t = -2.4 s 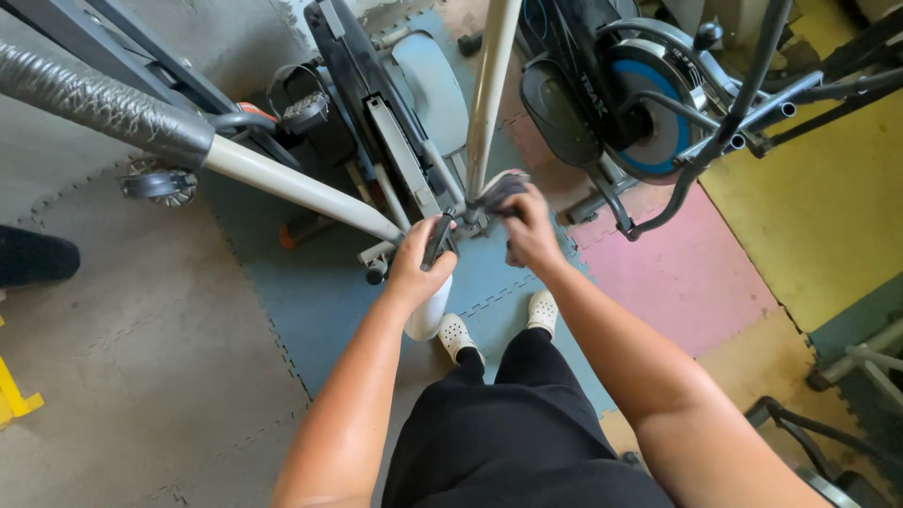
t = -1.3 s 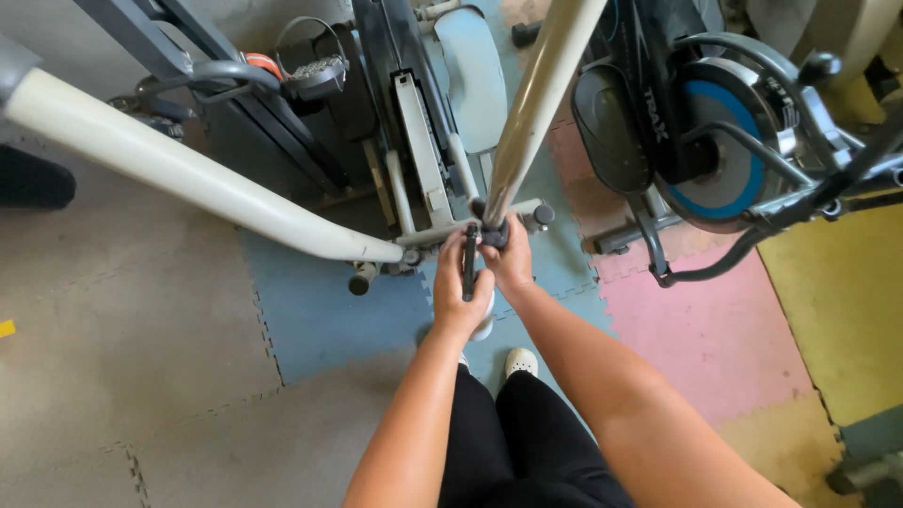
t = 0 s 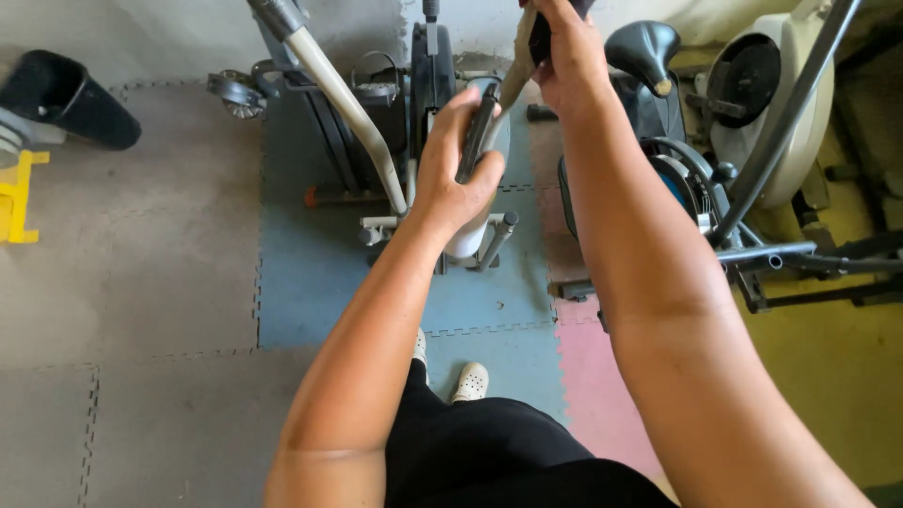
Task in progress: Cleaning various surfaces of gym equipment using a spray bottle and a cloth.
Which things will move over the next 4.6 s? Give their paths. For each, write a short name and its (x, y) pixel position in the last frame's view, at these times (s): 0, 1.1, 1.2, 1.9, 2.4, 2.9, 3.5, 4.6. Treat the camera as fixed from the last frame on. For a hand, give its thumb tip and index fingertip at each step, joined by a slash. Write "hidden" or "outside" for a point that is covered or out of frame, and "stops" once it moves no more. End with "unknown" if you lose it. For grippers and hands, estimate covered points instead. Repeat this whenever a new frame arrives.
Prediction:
white spray bottle with black trigger: (470, 205) (343, 246) (324, 236) (286, 211) (368, 244) (404, 266) (416, 263) (407, 245)
gray, red and white cloth: (543, 28) (409, 114) (359, 109) (357, 131) (325, 90) (397, 193) (418, 190) (401, 195)
left hand: (490, 155)/(489, 110) (338, 195)/(323, 162) (317, 186)/(302, 152) (286, 160)/(269, 125) (360, 200)/(330, 172) (391, 236)/(368, 215) (418, 236)/(394, 215) (411, 232)/(385, 205)
right hand: outside/(541, 7) (391, 149)/(434, 89) (356, 143)/(384, 81) (334, 138)/(340, 128) (309, 100)/(317, 70) (391, 203)/(393, 187) (442, 165)/(409, 198) (399, 170)/(381, 174)

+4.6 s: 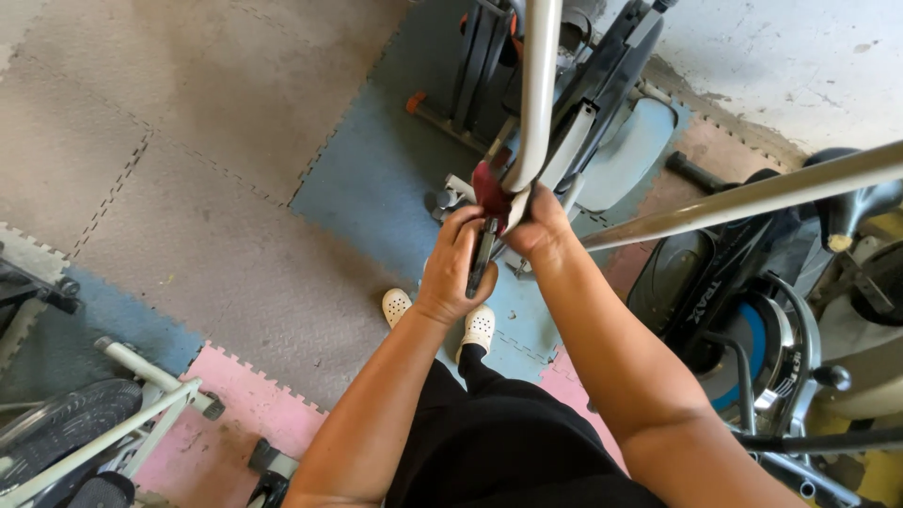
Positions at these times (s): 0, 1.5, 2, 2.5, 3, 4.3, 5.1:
white spray bottle with black trigger: (477, 275) (442, 285) (468, 256) (448, 272) (403, 206) (389, 111) (419, 45)
gray, red and white cloth: (502, 198) (486, 206) (537, 128) (498, 104) (530, 84) outside outside
left hand: (489, 263)/(483, 220) (451, 279)/(443, 243) (485, 245)/(474, 201) (464, 233)/(454, 188) (431, 170)/(430, 110) (430, 76)/(476, 28) outside
right hand: (519, 171)/(498, 163) (506, 187)/(501, 179) (582, 88)/(529, 75) (502, 135)/(579, 46) (544, 39)/(510, 83) outside outside

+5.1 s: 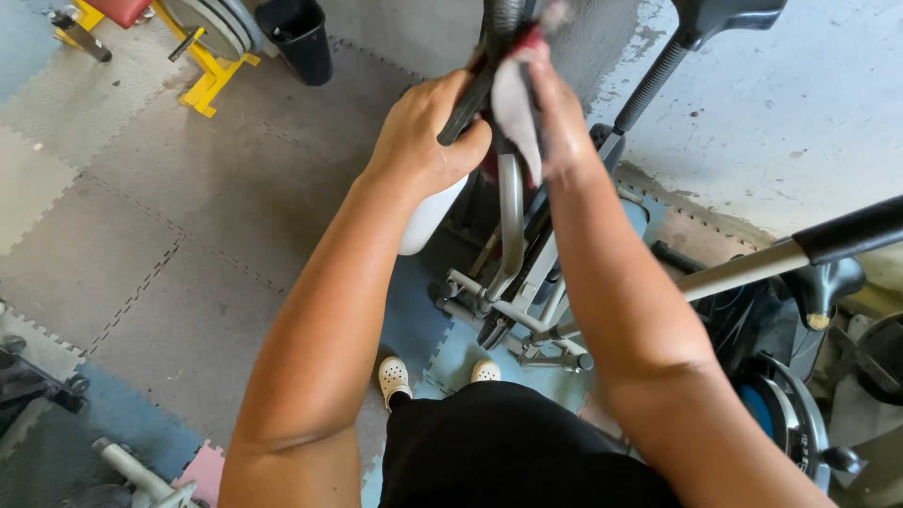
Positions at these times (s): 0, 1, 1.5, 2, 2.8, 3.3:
white spray bottle with black trigger: (435, 190) (434, 241) (419, 250) (414, 237) (404, 247) (416, 261)
gray, red and white cloth: (519, 99) (476, 61) (503, 68) (481, 49) (494, 127) (488, 62)
left hand: (479, 120)/(470, 93) (471, 198)/(485, 166) (452, 209)/(469, 178) (444, 196)/(462, 168) (439, 206)/(455, 186) (449, 221)/(469, 196)
right hand: (536, 53)/(497, 53) (484, 9)/(487, 22) (504, 3)/(489, 31) outside (469, 114)/(491, 94) (466, 14)/(466, 30)

